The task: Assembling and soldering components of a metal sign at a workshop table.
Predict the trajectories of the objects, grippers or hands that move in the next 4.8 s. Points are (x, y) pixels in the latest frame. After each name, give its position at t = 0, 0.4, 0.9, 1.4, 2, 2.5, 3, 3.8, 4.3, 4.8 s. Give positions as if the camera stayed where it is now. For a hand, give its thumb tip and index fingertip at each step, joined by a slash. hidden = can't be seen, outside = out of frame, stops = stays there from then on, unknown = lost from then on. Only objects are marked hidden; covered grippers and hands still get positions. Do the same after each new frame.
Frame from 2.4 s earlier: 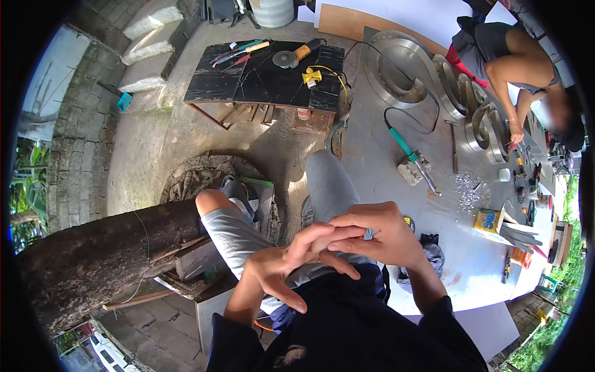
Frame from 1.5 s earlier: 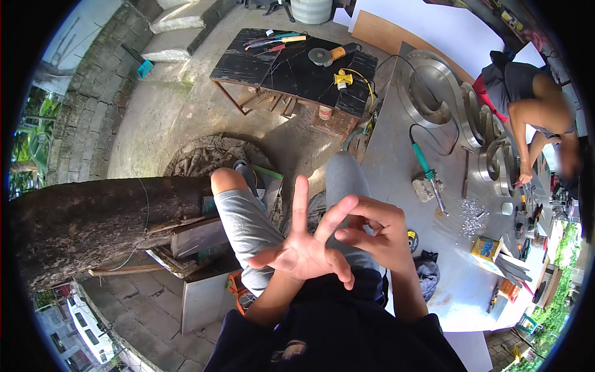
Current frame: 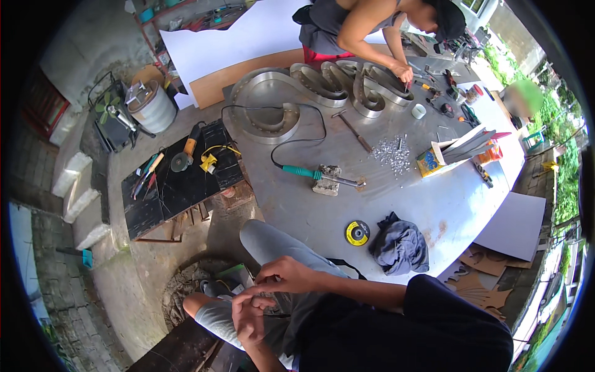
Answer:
left hand: (251, 325)/(249, 295) (257, 293)/(251, 298) (214, 288)/(215, 283) (190, 290)/(191, 286) (356, 291)/(351, 274) (446, 343)/(455, 328) (442, 344)/(439, 330) (187, 286)/(184, 282) (194, 286)/(190, 285) (192, 286)/(187, 287)
right hand: (264, 288)/(260, 281) (327, 252)/(327, 249) (401, 240)/(408, 243) stops

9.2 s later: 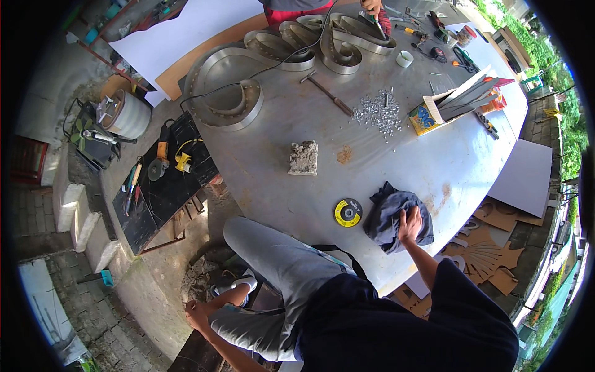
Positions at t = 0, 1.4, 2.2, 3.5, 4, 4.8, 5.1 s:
left hand: (196, 302)/(195, 301) outside (357, 360)/(371, 333) (286, 286)/(314, 277) (284, 284)/(312, 277) (290, 280)/(319, 268) (295, 280)/(324, 264)
right hand: (403, 210)/(410, 211) (405, 203)/(415, 207) (408, 207)/(415, 209) (400, 214)/(410, 211) (398, 215)/(407, 215) (398, 227)/(409, 221) (403, 225)/(416, 218)

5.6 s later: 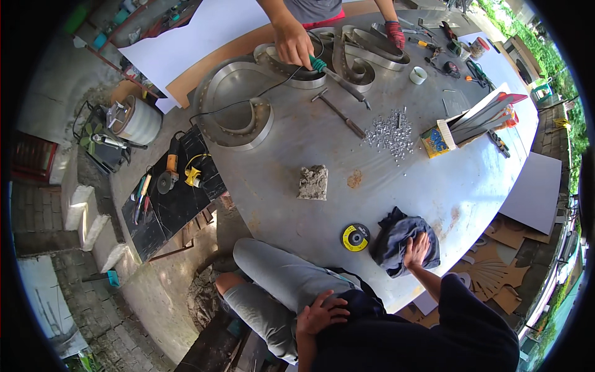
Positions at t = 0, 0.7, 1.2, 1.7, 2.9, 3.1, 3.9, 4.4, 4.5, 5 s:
soldering iron with green handle: (324, 69) (324, 69) (324, 69) (334, 93) (286, 185) stops
yellow and black flap disc: (355, 237) (355, 237) (355, 237) (355, 237) (355, 237) (353, 237) (353, 207) (359, 160) (352, 166) (354, 163)
left hand: (302, 303)/(331, 290) (237, 87)/(242, 86) (258, 72)/(272, 70) (266, 89)/(274, 84) (254, 184)/(253, 183) (253, 189)/(253, 188) (253, 194)/(254, 189) stops
right hand: (410, 239)/(420, 235) (404, 245)/(417, 237) (405, 253)/(419, 245) (407, 249)/(418, 243) (372, 242)/(379, 229) (353, 241)/(367, 219) (366, 208)/(368, 205) (370, 159)/(374, 160) (368, 161)/(371, 162) (366, 160)/(369, 163)

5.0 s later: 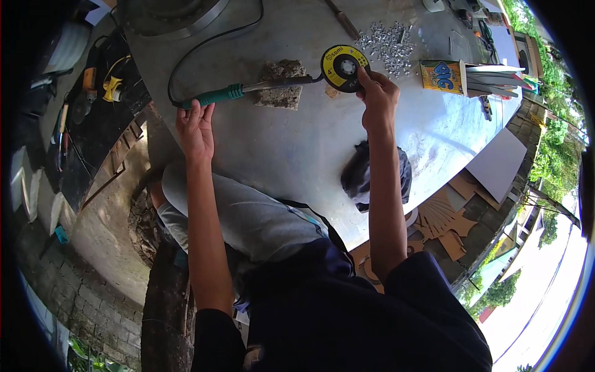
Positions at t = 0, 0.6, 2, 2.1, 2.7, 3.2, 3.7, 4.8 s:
yellow and black flap disc: (346, 68) (345, 65) (345, 71) (347, 67) (346, 62) (363, 75) (360, 82) (355, 82)
right hand: (361, 68)/(360, 73) (361, 66)/(367, 70) (362, 71)/(362, 78) (363, 68)/(363, 75) (365, 62)/(367, 70) (380, 78)/(379, 85) (380, 92)/(377, 94) (366, 88)/(369, 98)

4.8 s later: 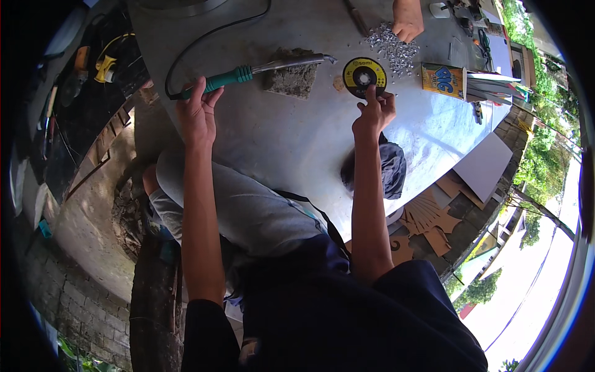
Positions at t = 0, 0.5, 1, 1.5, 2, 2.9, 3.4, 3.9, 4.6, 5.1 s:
soldering iron with green handle: (254, 71) (253, 72) (251, 71) (250, 71) (250, 72) (253, 71) (274, 65) stops
yellow and black flap disc: (364, 77) (369, 76) (360, 74) (352, 73) (358, 78) (360, 134) (325, 160) (322, 160) (328, 155) (328, 155)
left hand: (199, 80)/(200, 83) (198, 82)/(200, 84) (198, 80)/(199, 84) (197, 81)/(197, 85) (197, 81)/(199, 85) (201, 77)/(199, 63) (222, 59)/(222, 49) (228, 63)/(229, 54) (212, 91)/(218, 81) (209, 118)/(211, 108)
right hand: (372, 84)/(375, 93) (372, 82)/(376, 91) (369, 82)/(371, 90) (364, 80)/(368, 90) (367, 80)/(370, 90) (364, 150)/(365, 144) (308, 184)/(321, 162) (299, 175)/(326, 146) (298, 187)/(311, 159) (307, 189)/(322, 163)

